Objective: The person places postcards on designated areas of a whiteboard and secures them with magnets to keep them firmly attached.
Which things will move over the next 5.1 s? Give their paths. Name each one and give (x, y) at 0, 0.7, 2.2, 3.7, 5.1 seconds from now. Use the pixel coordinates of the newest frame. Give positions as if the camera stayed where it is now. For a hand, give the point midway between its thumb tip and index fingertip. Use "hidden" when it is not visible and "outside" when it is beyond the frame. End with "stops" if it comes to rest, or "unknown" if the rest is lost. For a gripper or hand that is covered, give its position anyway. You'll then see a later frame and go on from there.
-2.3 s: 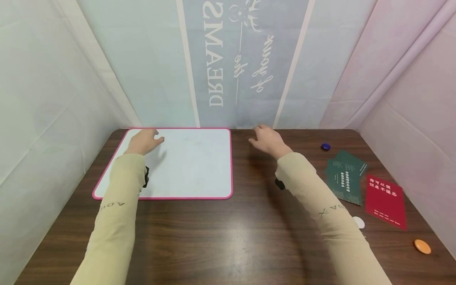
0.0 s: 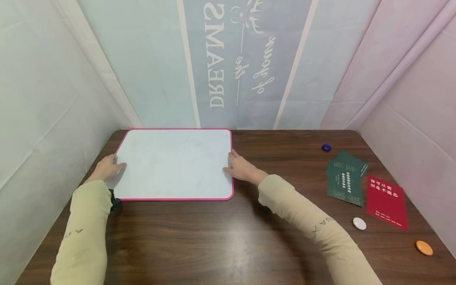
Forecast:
pink-framed whiteboard: (173, 162) (174, 162) (186, 170) (205, 176) (223, 183)
left hand: (118, 161) (120, 163) (129, 174) (146, 179) (164, 187)
right hand: (229, 161) (230, 164) (244, 175) (266, 182) (286, 189)

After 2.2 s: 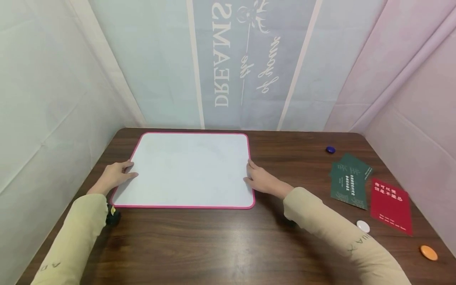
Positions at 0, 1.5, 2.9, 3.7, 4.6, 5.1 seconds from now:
pink-framed whiteboard: (190, 168) (210, 173) (227, 180) (236, 181) (243, 187) (244, 189)
left hand: (134, 170) (152, 176) (169, 183) (178, 185) (185, 191) (185, 194)
right hand: (248, 172) (271, 179) (290, 186) (299, 188) (308, 193) (310, 196)

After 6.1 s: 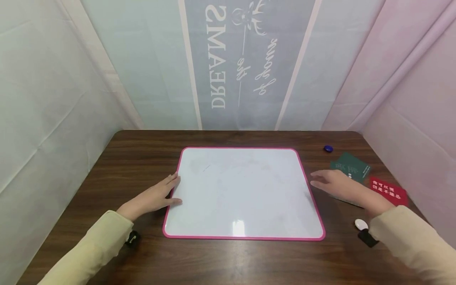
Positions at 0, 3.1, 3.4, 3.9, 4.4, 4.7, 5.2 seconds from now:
green postcard with ornate corners and two lines of text: (346, 173) hidden (346, 181) (344, 176) (337, 170) (332, 168) (321, 166)

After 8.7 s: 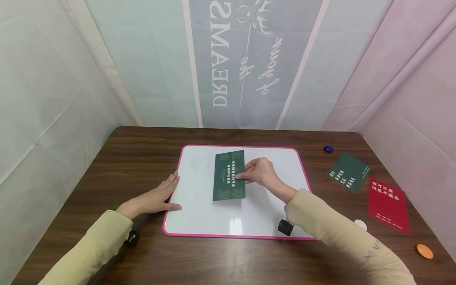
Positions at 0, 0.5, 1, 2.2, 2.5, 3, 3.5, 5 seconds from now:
green postcard with ornate corners and two lines of text: (229, 175) (218, 175) (208, 175) (195, 180) stops
right hand: (244, 175) (233, 175) (222, 174) (209, 180) (207, 181) (207, 184) (207, 185) (236, 166)

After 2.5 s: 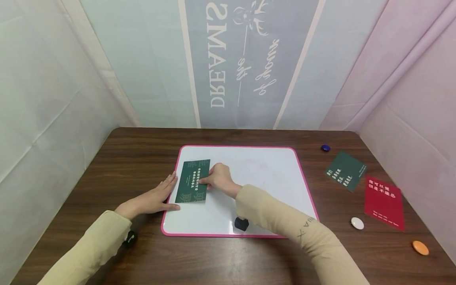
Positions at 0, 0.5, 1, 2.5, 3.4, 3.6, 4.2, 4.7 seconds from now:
right hand: (206, 182) (206, 185) (206, 186) (234, 167) (265, 157) (272, 155) (290, 148) (302, 144)

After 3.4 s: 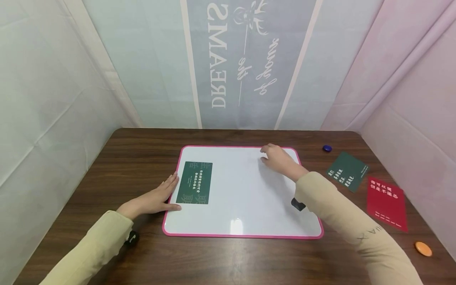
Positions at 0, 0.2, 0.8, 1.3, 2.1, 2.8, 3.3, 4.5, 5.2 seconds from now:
round blue magnet: (327, 148) (327, 148) (327, 148) (327, 148) (327, 148) (327, 148) (326, 148) (324, 149) (318, 151)
right hand: (265, 156) (273, 154) (291, 147) (303, 143) (322, 140) (334, 141) (341, 146) (340, 148) (333, 149)

